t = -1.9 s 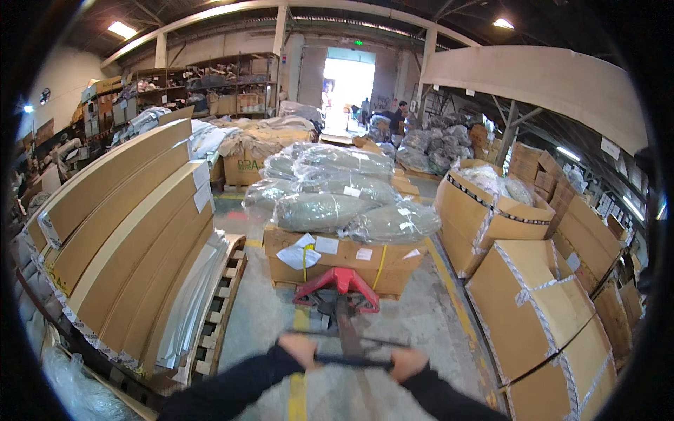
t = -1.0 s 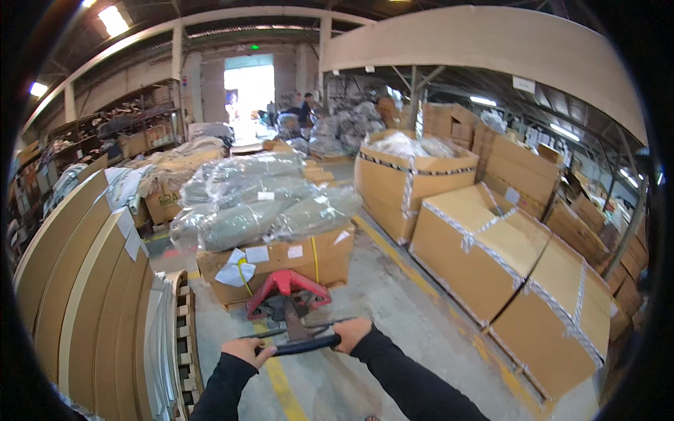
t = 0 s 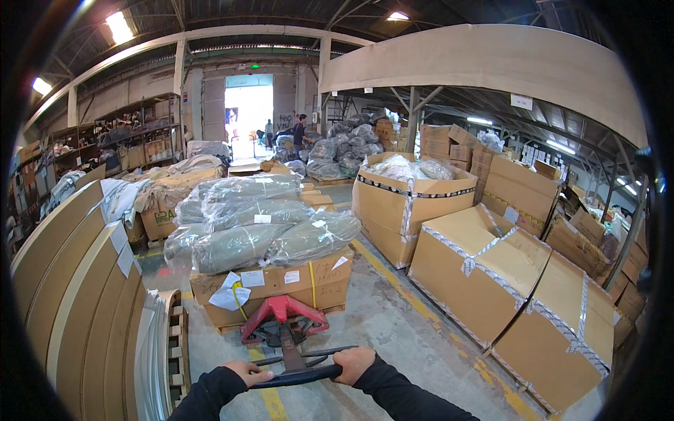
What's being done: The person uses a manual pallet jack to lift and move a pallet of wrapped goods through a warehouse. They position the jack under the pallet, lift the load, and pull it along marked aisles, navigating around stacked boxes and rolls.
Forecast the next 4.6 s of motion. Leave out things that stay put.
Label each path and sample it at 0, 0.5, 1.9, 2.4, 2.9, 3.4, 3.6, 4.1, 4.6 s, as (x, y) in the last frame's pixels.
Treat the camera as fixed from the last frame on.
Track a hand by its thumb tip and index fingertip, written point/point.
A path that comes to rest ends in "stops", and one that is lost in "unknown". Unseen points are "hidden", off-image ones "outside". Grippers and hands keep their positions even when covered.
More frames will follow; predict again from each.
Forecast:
red manual pallet jack: (282, 323) (280, 322) (271, 324) (269, 314) (280, 326) (277, 321) (279, 323) (277, 327) (271, 322)
left hand: (271, 376)/(257, 378) (276, 379)/(257, 382) (278, 407)/(268, 395) (272, 403)/(258, 394) outside (264, 360)/(251, 350) outside outside outside/(269, 419)
right hand: (335, 375)/(342, 365) (335, 379)/(344, 369) (356, 391)/(354, 381) (352, 376)/(353, 370) outside (329, 347)/(335, 340) outside/(358, 412) outside (355, 419)/(356, 410)

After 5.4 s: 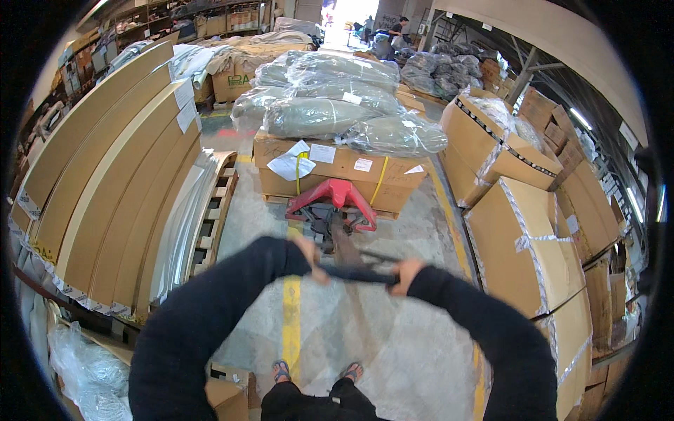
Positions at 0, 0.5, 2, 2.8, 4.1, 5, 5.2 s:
left hand: (325, 288)/(305, 272) (293, 368)/(284, 367) (300, 337)/(296, 322) (295, 388)/(292, 380) (310, 377)/(307, 368) (322, 374)/(314, 355) (311, 382)/(304, 368)
right hand: (388, 293)/(394, 285) (345, 385)/(348, 379) (364, 342)/(368, 330) (336, 390)/(339, 385) (347, 380)/(350, 370) (348, 381)/(348, 374) (329, 389)/(330, 383)

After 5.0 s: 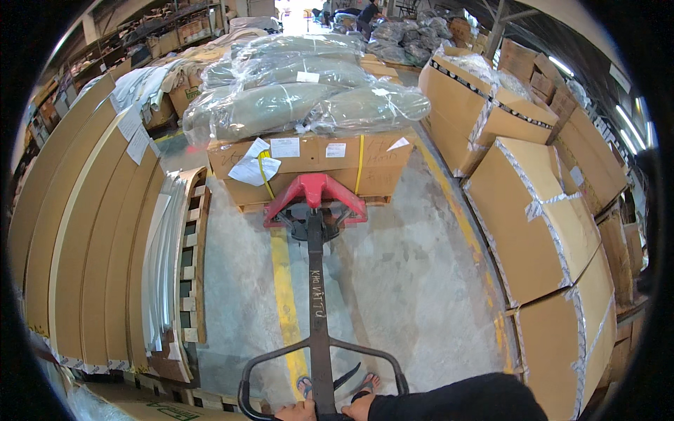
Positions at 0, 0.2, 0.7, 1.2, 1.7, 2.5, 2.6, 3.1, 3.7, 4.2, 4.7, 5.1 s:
red manual pallet jack: (314, 215) (314, 211) (317, 216) (352, 211) (353, 198) (353, 180) stops
left hand: (319, 420)/(308, 400) (316, 419)/(306, 404) (303, 373)/(282, 335) (314, 159)/(290, 155) (307, 67)/(294, 80) (358, 91)/(344, 74) (397, 114)/(378, 104) (398, 99)/(387, 89) (411, 79)/(402, 73) (390, 65)/(382, 64) (372, 56)/(366, 57) (371, 50)/(367, 50)
right hand: outside/(351, 415) outside/(337, 417) (353, 387)/(361, 374) (481, 342)/(479, 339) (500, 260)/(497, 262) (474, 213)/(477, 215) (469, 186)/(471, 188) (443, 120)/(444, 124) (404, 100)/(404, 102) (400, 78)/(402, 81) (412, 87)/(415, 89) (396, 68)/(398, 71)

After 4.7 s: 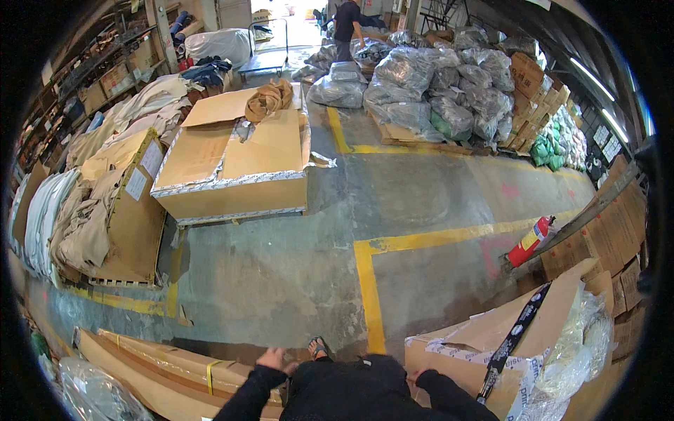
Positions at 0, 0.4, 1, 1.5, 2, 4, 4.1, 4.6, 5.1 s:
left hand: (297, 365)/(285, 349) (323, 254)/(315, 242) (303, 225)/(296, 232) (326, 113)/(321, 116) (315, 134)/(306, 141) (522, 157)/(532, 166) (530, 170)/(540, 181) (603, 286)/(606, 314) unknown
right hand: (407, 373)/(411, 374) (394, 290)/(396, 295) (417, 200)/(419, 204) (399, 155)/(400, 160) (401, 106)/(401, 109) unknown

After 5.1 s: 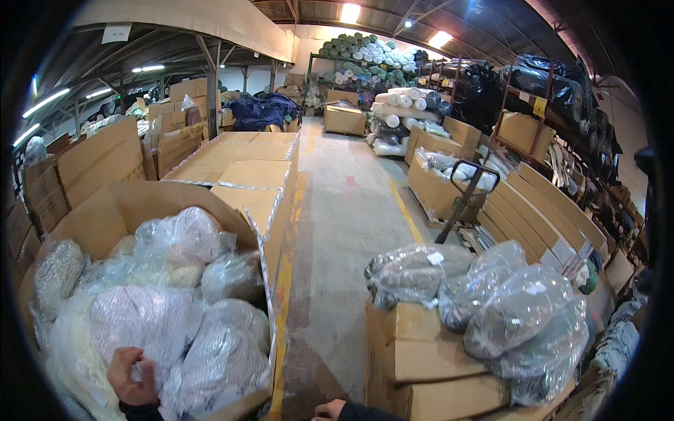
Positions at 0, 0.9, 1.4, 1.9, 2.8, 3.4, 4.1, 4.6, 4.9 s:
red manual pallet jack: (453, 219) (453, 219) (453, 219) (443, 188) (461, 183) (443, 216) (429, 196) (416, 187) (409, 181)
pallet of cartons and plastic-wrapped goods: (474, 337) (474, 337) (474, 337) (474, 337) (474, 337) (466, 196) (440, 171) (426, 162) (421, 157)
left hand: (146, 364)/(136, 355) (288, 200)/(283, 200) (348, 188)/(349, 187) (397, 177)/(398, 177) (465, 171)/(471, 177) (427, 189)/(429, 193) (410, 184)/(414, 188) (392, 174)/(395, 177) (389, 168)/(390, 171)
right hand: (317, 420)/(321, 416) (343, 250)/(347, 255) (464, 203)/(462, 205) (481, 169)/(491, 172) (458, 164)/(451, 169) (414, 186)/(411, 192) (396, 188)/(394, 193) (378, 181)/(376, 185) (374, 175)/(371, 179)

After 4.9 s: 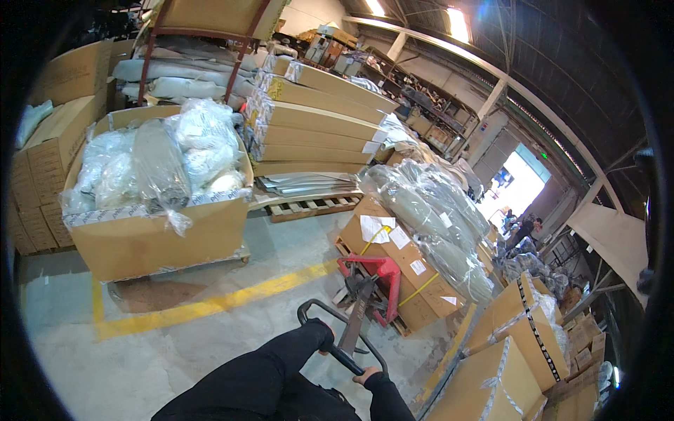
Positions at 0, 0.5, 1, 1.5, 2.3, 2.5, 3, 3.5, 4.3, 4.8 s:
red manual pallet jack: (369, 284) (353, 312) (326, 338) (296, 366) (233, 419) outside outside outside outside hidden
pallet of cartons and plastic-wrapped goods: (419, 238) (405, 287) (348, 320) (332, 420) outside hidden hidden hidden hidden hidden
left hand: (320, 352)/(320, 346) (296, 415)/(296, 406) outside outside unknown
right hand: (352, 380)/(363, 379) outside outside outside unknown

